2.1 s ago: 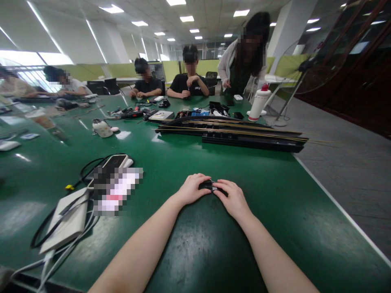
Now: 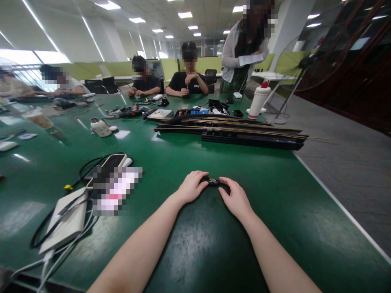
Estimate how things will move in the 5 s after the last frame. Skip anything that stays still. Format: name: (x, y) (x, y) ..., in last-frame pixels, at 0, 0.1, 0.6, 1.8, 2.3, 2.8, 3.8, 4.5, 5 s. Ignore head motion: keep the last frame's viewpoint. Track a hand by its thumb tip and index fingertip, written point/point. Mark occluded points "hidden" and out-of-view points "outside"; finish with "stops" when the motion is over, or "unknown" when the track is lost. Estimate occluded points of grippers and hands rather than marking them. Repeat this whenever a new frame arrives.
small dark gray insert: (213, 181) (213, 181) (214, 181) (216, 182) (219, 181) (226, 177) (233, 174) (233, 174) (227, 176)
left hand: (207, 182)/(209, 175) (207, 182)/(209, 175) (207, 183)/(209, 175) (209, 191)/(211, 179) stops
right hand: (221, 188)/(218, 179) (221, 188)/(218, 179) (221, 187)/(218, 179) (216, 189)/(215, 184) (220, 184)/(221, 179) (226, 180)/(228, 176) (235, 176)/(235, 171) (235, 176)/(235, 172) (228, 179)/(228, 174)

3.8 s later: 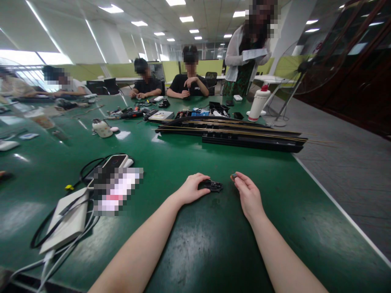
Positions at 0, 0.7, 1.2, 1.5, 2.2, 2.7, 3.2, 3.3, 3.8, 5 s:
small dark gray insert: (233, 176) (234, 176) (228, 177) (220, 181) (215, 184) stops
right hand: (235, 178)/(236, 173) (235, 178)/(236, 174) (228, 180)/(229, 176) (221, 185)/(221, 179) (217, 192)/(214, 181) (219, 191)/(217, 180) stops

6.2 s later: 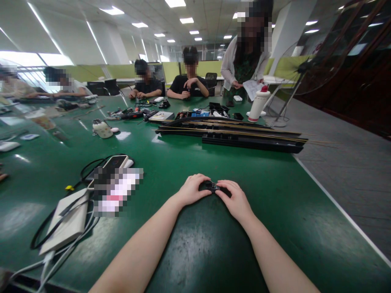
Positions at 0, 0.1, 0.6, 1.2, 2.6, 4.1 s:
small dark gray insert: (215, 185) (216, 185) (226, 179) (234, 176) (225, 180) (215, 183)
right hand: (217, 191)/(216, 187) (219, 189)/(218, 185) (226, 183)/(227, 178) (235, 179)/(236, 175) (225, 183)/(226, 178) (221, 191)/(219, 181)

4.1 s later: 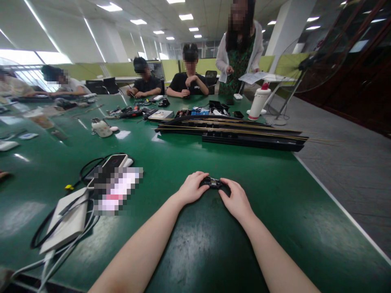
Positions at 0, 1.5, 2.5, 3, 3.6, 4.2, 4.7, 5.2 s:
right hand: (222, 190)/(219, 180) (223, 189)/(220, 181) (223, 189)/(220, 181) (223, 189)/(219, 181) (221, 187)/(218, 181) (217, 193)/(215, 186) (217, 190)/(216, 185) (222, 185)/(223, 180)

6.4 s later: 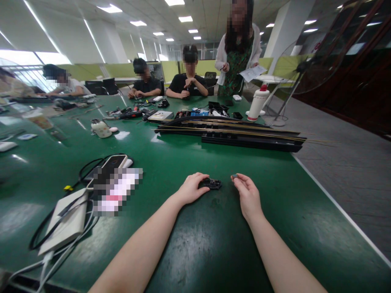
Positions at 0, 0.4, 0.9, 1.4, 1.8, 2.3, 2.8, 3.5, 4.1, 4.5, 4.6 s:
small dark gray insert: (234, 176) (234, 176) (234, 176) (233, 176) (231, 177) (221, 181) (215, 185) stops
right hand: (235, 178)/(236, 175) (235, 179)/(237, 176) (235, 179)/(237, 175) (233, 178)/(236, 175) (230, 179)/(233, 176) (222, 184)/(222, 179) (215, 192)/(213, 186) (216, 193)/(213, 186) (223, 185)/(220, 180) stops

